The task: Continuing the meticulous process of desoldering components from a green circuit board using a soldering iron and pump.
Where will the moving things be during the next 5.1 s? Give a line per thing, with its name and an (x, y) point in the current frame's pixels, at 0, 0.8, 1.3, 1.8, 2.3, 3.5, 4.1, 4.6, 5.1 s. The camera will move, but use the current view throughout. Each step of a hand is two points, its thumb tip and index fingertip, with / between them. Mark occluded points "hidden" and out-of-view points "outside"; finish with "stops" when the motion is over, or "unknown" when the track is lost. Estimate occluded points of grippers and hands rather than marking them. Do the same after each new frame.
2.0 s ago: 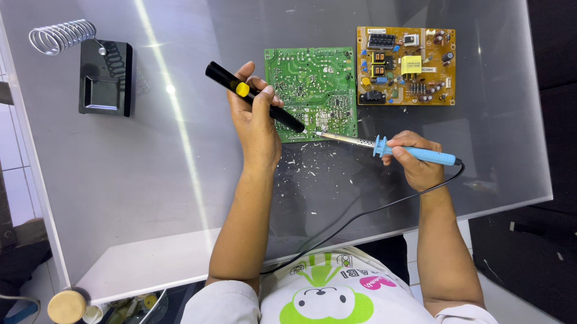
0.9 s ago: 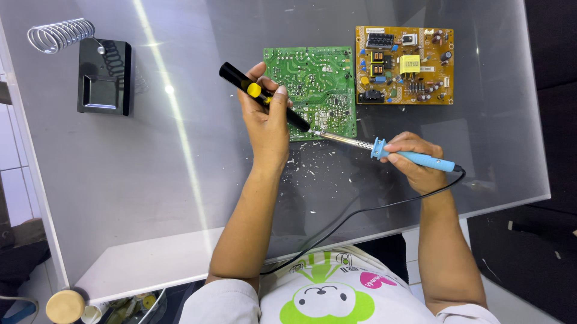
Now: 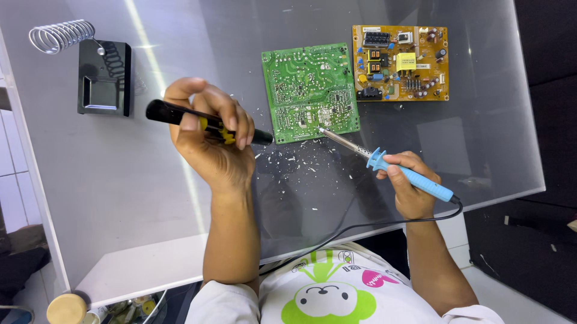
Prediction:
black and yellow desoldering pump: (211, 124) (240, 93) (246, 92) (261, 90) (264, 91) (239, 115) (223, 106) (231, 103) (243, 100)
left hand: (190, 111)/(197, 82) (260, 91)/(242, 62) (268, 93)/(248, 61) (279, 90)/(264, 62) (282, 91)/(267, 63) (185, 129)/(269, 127) (211, 91)/(203, 72) (217, 90)/(223, 70) (239, 85)/(238, 68)
right hand: (389, 165)/(388, 159) (394, 156)/(384, 152) (394, 155)/(384, 152) (386, 155)/(380, 153) (373, 166)/(370, 157) (390, 164)/(386, 158) (384, 164)/(381, 158) stops

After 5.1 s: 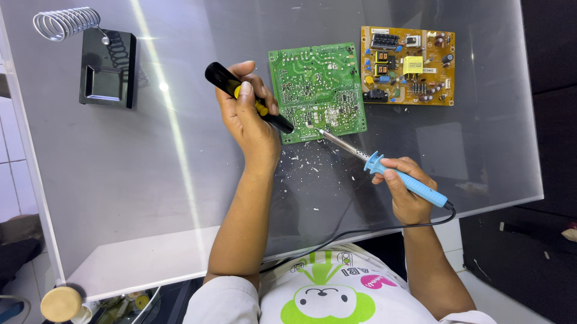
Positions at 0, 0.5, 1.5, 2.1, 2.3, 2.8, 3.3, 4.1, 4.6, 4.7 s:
black and yellow desoldering pump: (250, 98) (260, 95) (283, 85) (302, 87) (282, 89) (226, 109) (229, 105) (266, 99) (273, 100) (275, 101)
blue-handled soldering iron: (382, 167) (380, 167) (381, 168) (399, 164) (395, 170) (375, 176) (376, 174) (373, 172) stops
left hand: (247, 83)/(247, 66) (276, 86)/(261, 65) (300, 86)/(276, 49) (317, 95)/(304, 60) (303, 95)/(301, 72) (216, 98)/(235, 83) (209, 98)/(233, 91) (272, 88)/(278, 85) (283, 90)/(285, 87) (285, 90)/(287, 87)
right hand: (387, 169)/(384, 162) (382, 169)/(380, 163) (386, 168)/(381, 164) (411, 163)/(404, 155) (404, 169)/(398, 161) (377, 175)/(376, 169) (377, 174)/(376, 169) (370, 170)/(369, 162) (363, 171)/(362, 167) (364, 174)/(362, 169)

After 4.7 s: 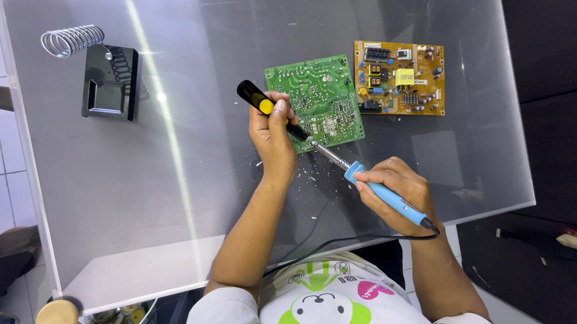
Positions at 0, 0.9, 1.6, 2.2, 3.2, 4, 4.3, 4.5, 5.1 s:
black and yellow desoldering pump: (272, 112) (258, 121) (237, 119) (282, 114) (272, 117) (280, 113) (287, 114) (302, 111) (234, 133)
blue-handled soldering iron: (365, 180) (380, 187) (396, 161) (384, 152) (385, 148) (382, 146) (380, 153) (397, 157) (387, 172)
left hand: (282, 101)/(284, 98) (204, 147)/(259, 148) (222, 103)/(240, 94) (280, 106)/(303, 108) (275, 109)/(288, 99) (300, 110)/(292, 94) (305, 112)/(301, 97) (317, 118)/(318, 99) (172, 137)/(249, 153)
right hand: (360, 181)/(358, 177) (382, 187)/(380, 180) (430, 151)/(401, 154) (412, 137)/(386, 145) (400, 132)/(386, 141) (398, 130)/(385, 136) (398, 139)/(383, 144) (418, 148)/(401, 148) (406, 165)/(391, 163)

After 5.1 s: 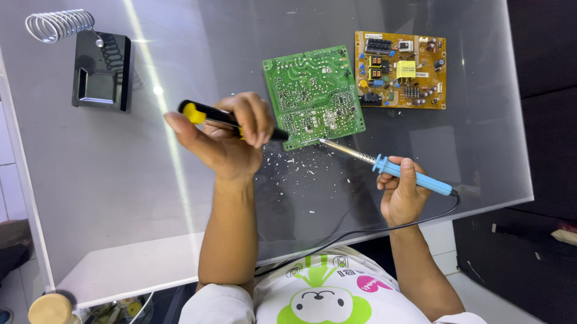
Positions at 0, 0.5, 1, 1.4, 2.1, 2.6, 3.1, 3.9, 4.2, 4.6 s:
black and yellow desoldering pump: (234, 122) (234, 110) (241, 104) (269, 99) (287, 102) (334, 109) (242, 123) (243, 103) (262, 90) (272, 92)
blue-handled soldering iron: (388, 167) (385, 163) (384, 162) (386, 148) (384, 151) (404, 155) (390, 167) (386, 168) (363, 167) (374, 164)
left hand: (169, 125)/(250, 143) (223, 91)/(233, 83) (231, 87)/(251, 83) (287, 94)/(282, 79) (305, 100)/(301, 84) (341, 117)/(346, 90) (193, 116)/(257, 142) (245, 94)/(243, 72) (277, 97)/(269, 71) (289, 97)/(278, 64)
right hand: (408, 159)/(392, 158) (404, 155)/(389, 155) (404, 153)/(388, 154) (402, 135)/(389, 138) (396, 141)/(388, 141) (424, 149)/(410, 147) (406, 161)/(395, 160) (401, 162)/(391, 160) (379, 164)/(370, 163) (394, 159)/(381, 160)

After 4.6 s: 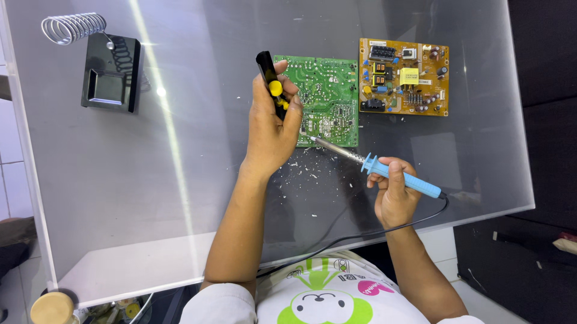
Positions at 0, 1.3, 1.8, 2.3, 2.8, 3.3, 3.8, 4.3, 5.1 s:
black and yellow desoldering pump: (278, 94) (288, 95) (283, 95) (286, 95) (285, 93) (298, 94) (228, 112) (232, 114) (258, 101)
blue-handled soldering iron: (377, 167) (357, 185) (359, 176) (361, 169) (362, 166) (392, 156) (395, 179) (394, 179) (379, 185)
left hand: (294, 99)/(284, 67) (304, 102)/(293, 64) (300, 96)/(278, 60) (305, 100)/(282, 59) (303, 98)/(281, 59) (312, 103)/(303, 66) (155, 95)/(214, 117) (202, 90)/(208, 79) (267, 87)/(259, 75)
right hand: (397, 163)/(383, 163) (359, 181)/(357, 178) (363, 167)/(361, 169) (364, 158)/(362, 166) (366, 155)/(365, 164) (410, 147)/(398, 149) (416, 172)/(401, 169) (415, 174)/(400, 171) (389, 183)/(382, 180)

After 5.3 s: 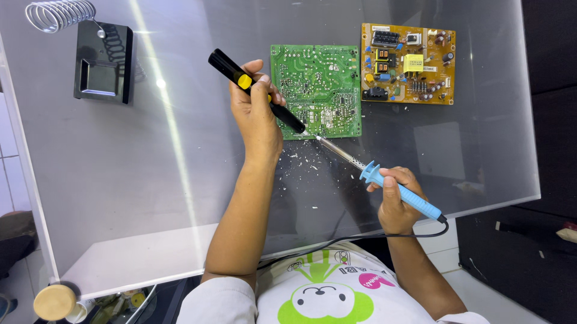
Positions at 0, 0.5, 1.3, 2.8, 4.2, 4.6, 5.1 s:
black and yellow desoldering pump: (258, 92) (265, 91) (285, 100) (232, 106) (249, 121) (251, 122) (273, 120)
blue-handled soldering iron: (379, 177) (367, 187) (379, 182) (379, 183) (367, 182) (369, 180) (386, 169)
left hand: (266, 77)/(258, 65) (277, 82)/(268, 66) (297, 96)/(291, 77) (190, 92)/(245, 95) (251, 111)/(237, 102) (254, 112)/(239, 102) (291, 115)/(271, 99)
right hand: (388, 176)/(381, 173) (371, 188)/(370, 184) (388, 182)/(383, 179) (388, 184)/(382, 179) (370, 183)/(369, 179) (366, 183)/(366, 179) (399, 170)/(389, 164)

